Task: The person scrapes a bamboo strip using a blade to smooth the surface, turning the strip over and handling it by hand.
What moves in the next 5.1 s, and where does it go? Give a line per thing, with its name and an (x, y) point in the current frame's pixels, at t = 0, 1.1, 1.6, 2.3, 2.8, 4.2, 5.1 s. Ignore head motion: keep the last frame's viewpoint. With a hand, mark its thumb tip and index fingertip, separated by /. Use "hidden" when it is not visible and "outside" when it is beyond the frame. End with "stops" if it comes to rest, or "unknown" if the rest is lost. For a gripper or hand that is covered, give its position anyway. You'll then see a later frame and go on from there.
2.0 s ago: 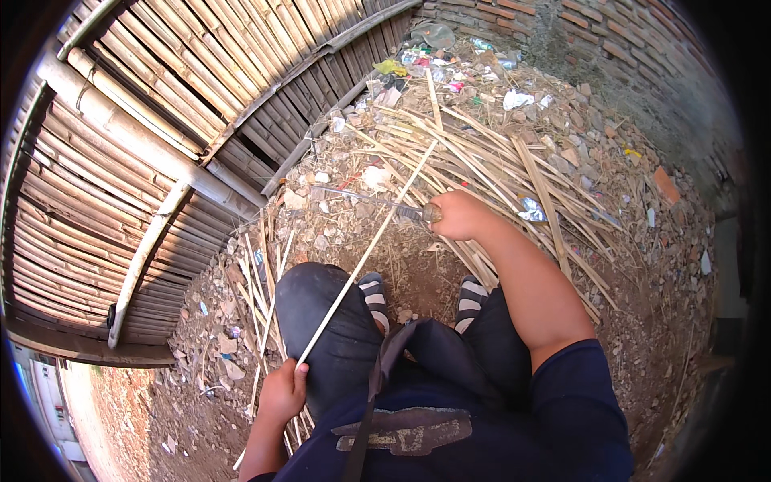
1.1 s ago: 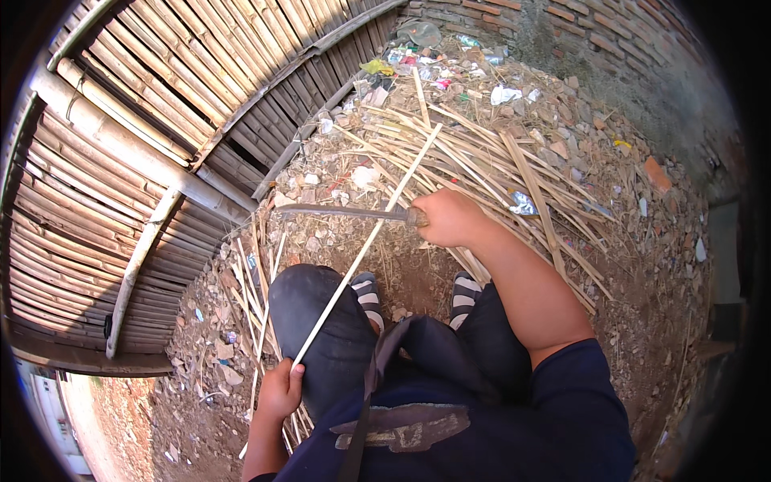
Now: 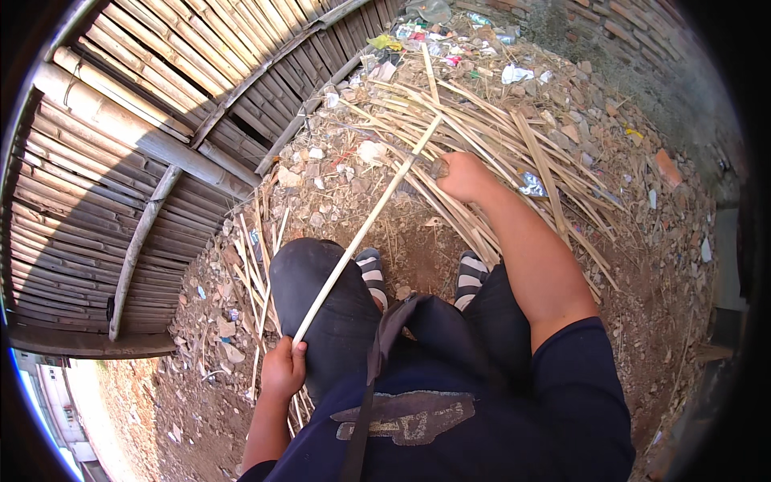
long metal knife: (401, 154) (366, 171) (365, 156) (374, 150) (373, 145) (381, 134) (399, 128)
right hand: (444, 184)/(442, 175) (427, 194)/(422, 183) (420, 189)/(420, 175) (430, 183)/(428, 172) (423, 187)/(420, 177) (435, 176)/(435, 168) (445, 163)/(444, 152)

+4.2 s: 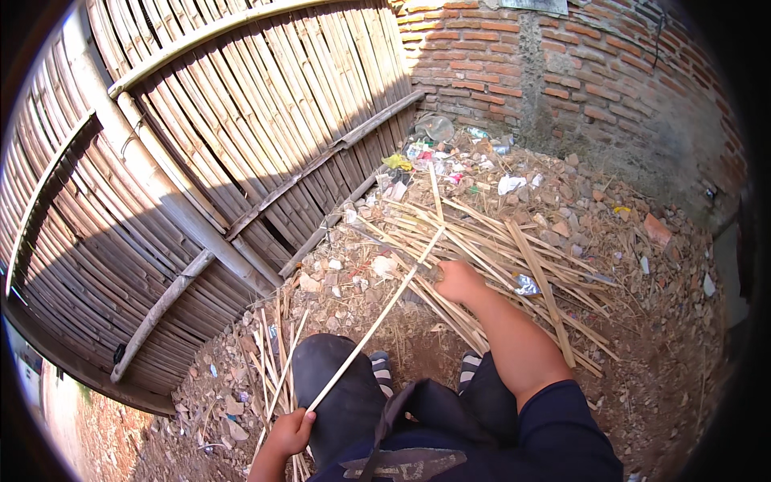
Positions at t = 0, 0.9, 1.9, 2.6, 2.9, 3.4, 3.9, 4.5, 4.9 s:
long metal knife: (396, 251) (411, 246) (359, 319) (354, 311) (413, 257) (379, 283) (378, 292) (425, 250) (390, 279)
right hand: (439, 285)/(439, 278) (447, 274)/(447, 265) (420, 323)/(412, 313) (414, 319)/(409, 308) (446, 282)/(447, 274) (429, 304)/(427, 290) (437, 305)/(434, 292) (456, 276)/(458, 266) (438, 308)/(435, 300)

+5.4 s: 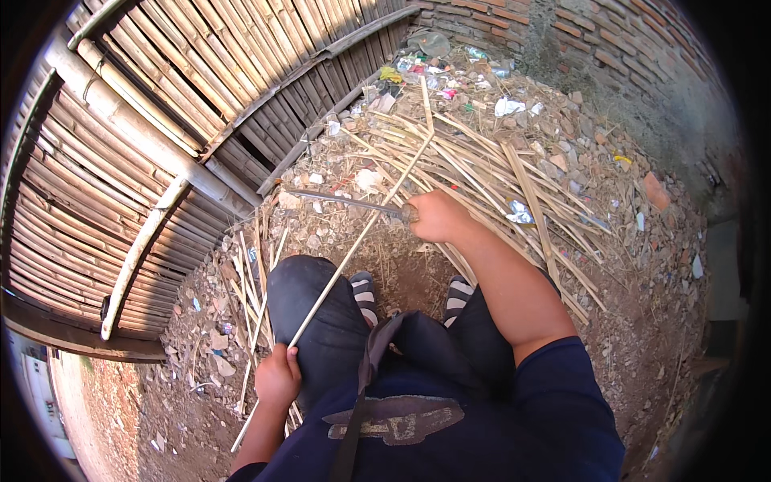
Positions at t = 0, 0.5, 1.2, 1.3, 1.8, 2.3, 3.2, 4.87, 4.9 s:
thin bamboo strip: (342, 265) (345, 258) (344, 266) (342, 266) (343, 260) (346, 257) (361, 265) (358, 250) (360, 248)
long metal knife: (361, 205) (348, 211) (403, 171) (383, 175) (371, 180) (379, 164) (350, 219) (376, 174) (364, 190)
left hand: (292, 349)/(285, 359) (291, 349)/(285, 359) (293, 345)/(284, 355) (291, 350)/(283, 361) (290, 351)/(284, 360) (292, 347)/(285, 359) (288, 371)/(277, 376) (298, 356)/(288, 368) (298, 356)/(287, 369)
right hand: (419, 226)/(414, 215) (414, 228)/(406, 214) (440, 206)/(436, 197) (434, 205)/(430, 195) (429, 202)/(427, 192) (432, 204)/(429, 187) (415, 230)/(407, 216) (427, 211)/(424, 197) (419, 217)/(417, 203)

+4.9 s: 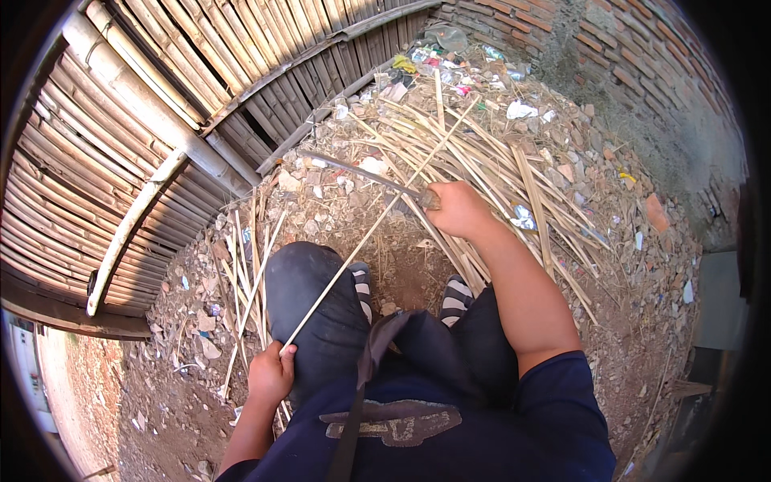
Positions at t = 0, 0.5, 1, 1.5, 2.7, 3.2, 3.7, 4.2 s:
thin bamboo strip: (366, 239) (370, 241) (376, 243) (380, 236) (367, 224) (365, 223) (361, 238) (357, 240)
long metal knife: (377, 178) (362, 202) (368, 207) (359, 221) (362, 193) (347, 208) (349, 222) (360, 211)
right hand: (433, 213)/(431, 198) (427, 220)/(426, 212) (434, 211)/(432, 201) (430, 225)/(425, 212) (430, 213)/(427, 201) (425, 223)/(418, 208) (424, 228)/(416, 215) (427, 232)/(423, 223)

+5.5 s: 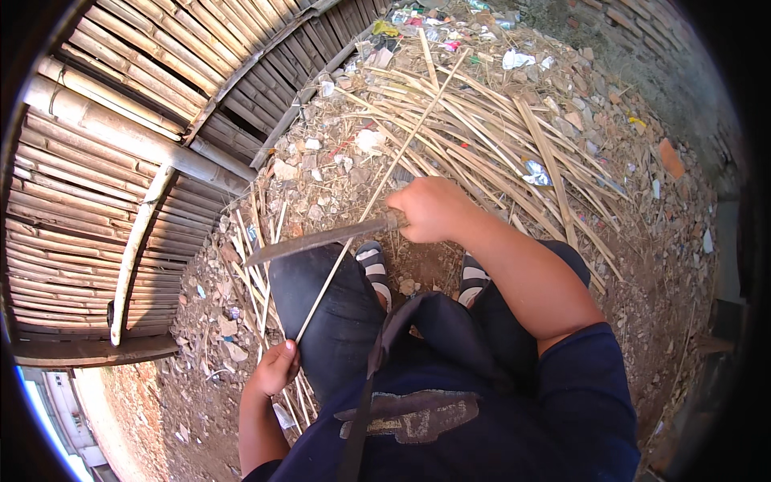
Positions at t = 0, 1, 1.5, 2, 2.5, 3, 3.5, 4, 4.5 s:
thin bamboo strip: (369, 207) (369, 212) (359, 229) (335, 216) (359, 245) (365, 240) (360, 212) (359, 211) (355, 207)
long metal knife: (331, 236) (414, 139) (360, 200) (356, 189) (384, 159) (359, 192) (345, 205) (345, 189) (339, 185)
left hand: (289, 340)/(295, 364) (290, 335)/(293, 359) (308, 350)/(295, 356) (297, 341)/(283, 341) (303, 342)/(292, 345) (300, 343)/(287, 347) (299, 334)/(296, 349) stops
right hand: (411, 226)/(405, 213) (448, 170)/(447, 161) (436, 212)/(426, 198) (427, 209)/(421, 190) (443, 193)/(434, 177) (435, 208)/(420, 188) (417, 218)/(409, 201) (417, 206)/(407, 187) (416, 204)/(410, 188)

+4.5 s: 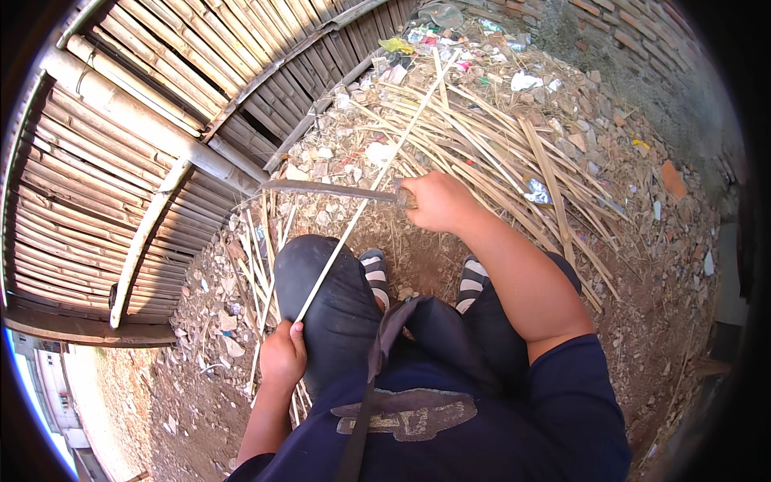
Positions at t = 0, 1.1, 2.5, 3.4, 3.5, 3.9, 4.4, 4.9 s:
thin bamboo strip: (359, 212) (362, 216) (366, 228) (366, 204) (365, 201) (353, 226) (358, 235) (361, 238)
long metal knife: (345, 190) (366, 162) (396, 137) (429, 126) (392, 137) (382, 162) (367, 184) (365, 193)
left hand: (298, 323)/(292, 337) (300, 321)/(293, 335) (302, 323)/(291, 335) (296, 320)/(294, 335) (295, 320)/(294, 334) (280, 357)/(278, 373) (279, 356)/(273, 371) (277, 357)/(271, 372)
right hand: (415, 211)/(410, 197) (428, 196)/(425, 181) (448, 177)/(446, 163) (454, 165)/(455, 158) (445, 179)/(442, 166) (442, 192)/(437, 179) (440, 202)/(434, 190) (441, 203)/(436, 192)

